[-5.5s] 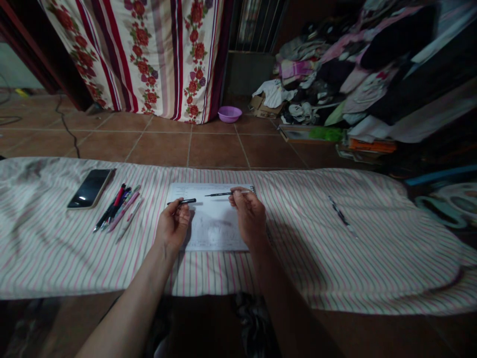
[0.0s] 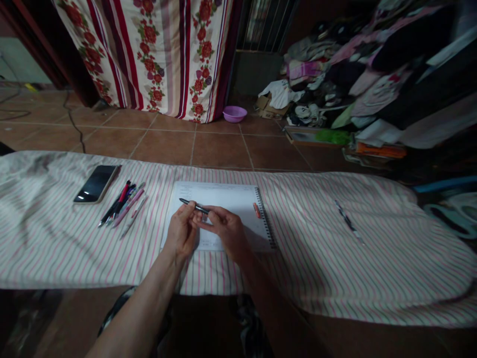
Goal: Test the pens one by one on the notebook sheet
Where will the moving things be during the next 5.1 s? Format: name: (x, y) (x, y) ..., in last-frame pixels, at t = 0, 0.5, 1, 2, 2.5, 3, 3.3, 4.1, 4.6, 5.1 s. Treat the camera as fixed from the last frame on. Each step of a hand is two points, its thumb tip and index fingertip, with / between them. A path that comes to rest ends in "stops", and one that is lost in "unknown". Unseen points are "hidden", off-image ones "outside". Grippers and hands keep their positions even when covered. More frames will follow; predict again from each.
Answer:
left hand: (195, 204)/(195, 206) (195, 199)/(193, 199) (192, 199)/(191, 196) (188, 203)/(187, 195) (192, 203)/(191, 197) (195, 205)/(193, 196) (195, 204)/(192, 198) (199, 206)/(194, 203) (198, 204)/(194, 201) (194, 203)/(191, 199)
right hand: (209, 212)/(203, 208) (210, 210)/(205, 207) (212, 209)/(209, 209) (216, 209)/(216, 207) (217, 209)/(217, 206) (218, 207)/(215, 209) (216, 208)/(214, 209) (212, 214)/(210, 213) stops

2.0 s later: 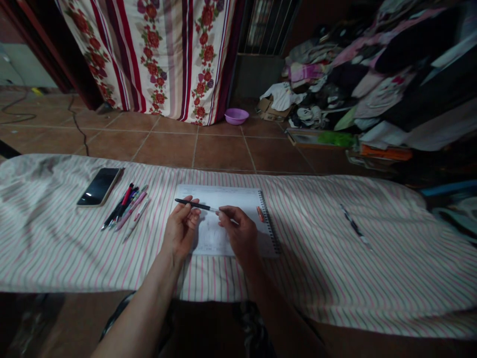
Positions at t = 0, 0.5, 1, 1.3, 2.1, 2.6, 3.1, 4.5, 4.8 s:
left hand: (191, 207)/(190, 199) (194, 206)/(194, 200) (198, 208)/(196, 200) (198, 208)/(194, 201) (202, 209)/(197, 206) (201, 207)/(197, 204) (196, 207)/(194, 202) stops
right hand: (219, 213)/(219, 211) (220, 212)/(220, 209) (221, 211)/(218, 213) (219, 212)/(217, 213) (216, 218)/(213, 217) (217, 218)/(215, 216) (215, 217)/(214, 216) (214, 216)/(216, 222) (216, 216)/(218, 219)

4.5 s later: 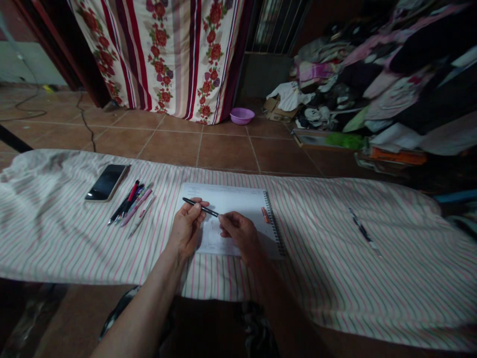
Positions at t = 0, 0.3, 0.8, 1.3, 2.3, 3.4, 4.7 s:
right hand: (219, 215)/(220, 222) (221, 216)/(222, 218) (220, 217)/(218, 217) (219, 219)/(215, 219) (217, 220)/(213, 215) (217, 224)/(211, 219) (217, 218)/(215, 216)

